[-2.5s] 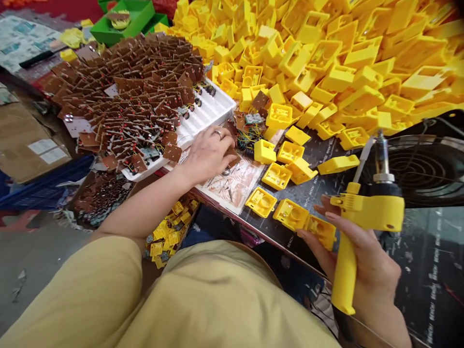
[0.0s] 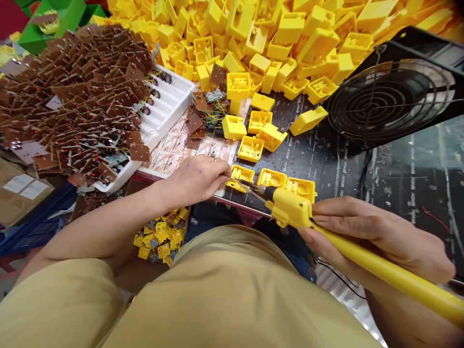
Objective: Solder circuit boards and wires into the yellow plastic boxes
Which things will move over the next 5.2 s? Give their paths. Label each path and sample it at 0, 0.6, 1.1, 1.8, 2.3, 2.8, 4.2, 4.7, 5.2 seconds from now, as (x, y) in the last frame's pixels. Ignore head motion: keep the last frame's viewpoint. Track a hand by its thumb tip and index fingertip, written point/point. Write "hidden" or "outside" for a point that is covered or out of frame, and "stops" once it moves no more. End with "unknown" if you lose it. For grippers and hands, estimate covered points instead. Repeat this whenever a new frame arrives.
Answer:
yellow soldering gun: (292, 209) (291, 210) (309, 209) (311, 200) (318, 199) (297, 199) (413, 173) (315, 156) (315, 162)
yellow plastic box: (241, 178) (241, 178) (241, 178) (241, 178) (241, 178) (241, 178) (196, 203) hidden hidden
yellow plastic box: (234, 128) (234, 128) (234, 128) (234, 128) (234, 128) (234, 128) (234, 128) (256, 112) (267, 132)
bunch of wired circuit boards: (207, 114) (207, 114) (207, 114) (207, 114) (207, 114) (207, 114) (207, 114) (211, 119) (216, 124)
left hand: (225, 175)/(223, 178) (226, 176)/(222, 178) (228, 174)/(222, 178) (222, 176)/(221, 174) (227, 169)/(226, 172) (231, 167)/(229, 171) (201, 204)/(212, 182) (247, 104)/(253, 101) (224, 107)/(225, 111)
right hand: (301, 223)/(312, 226) (294, 221)/(309, 226) (323, 230)/(340, 232) (316, 215)/(341, 192) (321, 215)/(354, 184) (299, 219)/(315, 217) (334, 198)/(337, 192) (272, 197)/(282, 181) (274, 193)/(282, 180)

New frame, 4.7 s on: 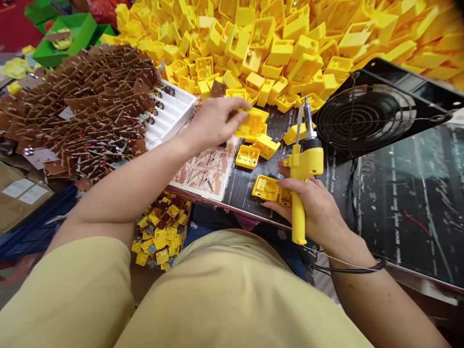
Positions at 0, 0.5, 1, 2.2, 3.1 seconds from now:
yellow soldering gun: (304, 164) (305, 169) (305, 168) (307, 174) (285, 166)
yellow plastic box: (252, 124) (262, 142) stops
bunch of wired circuit boards: (211, 130) (215, 135) (214, 116) (216, 132) (216, 132)
left hand: (243, 117)/(249, 114) (223, 120)/(224, 123) (225, 100)/(215, 98) (222, 142)/(222, 134) (226, 162)/(220, 160)
right hand: (268, 201)/(276, 186) (269, 198)/(276, 186) (269, 197)/(275, 183) (268, 203)/(276, 189) (251, 197)/(255, 189)

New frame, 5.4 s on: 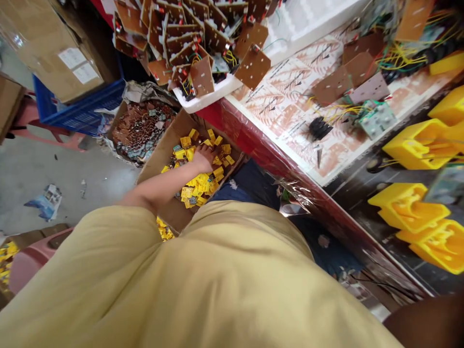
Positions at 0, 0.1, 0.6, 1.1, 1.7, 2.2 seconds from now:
yellow plastic box: hidden hidden (164, 142) (294, 153) (377, 175) (377, 172)
left hand: (218, 166)/(217, 153) (217, 163)/(215, 152) (169, 153)/(157, 125) (301, 164)/(313, 133) (388, 137)/(372, 131) (325, 165)/(316, 169)

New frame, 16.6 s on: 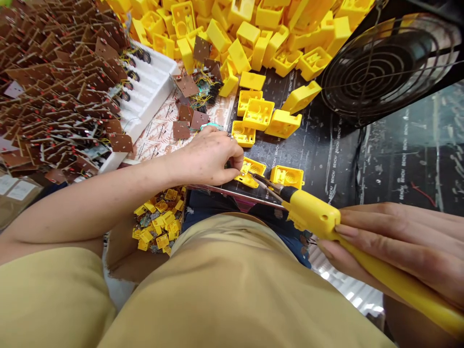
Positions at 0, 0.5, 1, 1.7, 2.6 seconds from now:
yellow soldering gun: (313, 215) (354, 193) (407, 164) (342, 141) (317, 151)
yellow plastic box: (287, 178) (287, 178) (287, 178) (275, 170) (260, 177)
bunch of wired circuit boards: (194, 104) (194, 104) (194, 104) (196, 75) (198, 98)
left hand: (235, 167)/(233, 174) (240, 174)/(250, 161) (209, 165)/(218, 149) (220, 31)/(199, 27) (221, 164)/(220, 166)

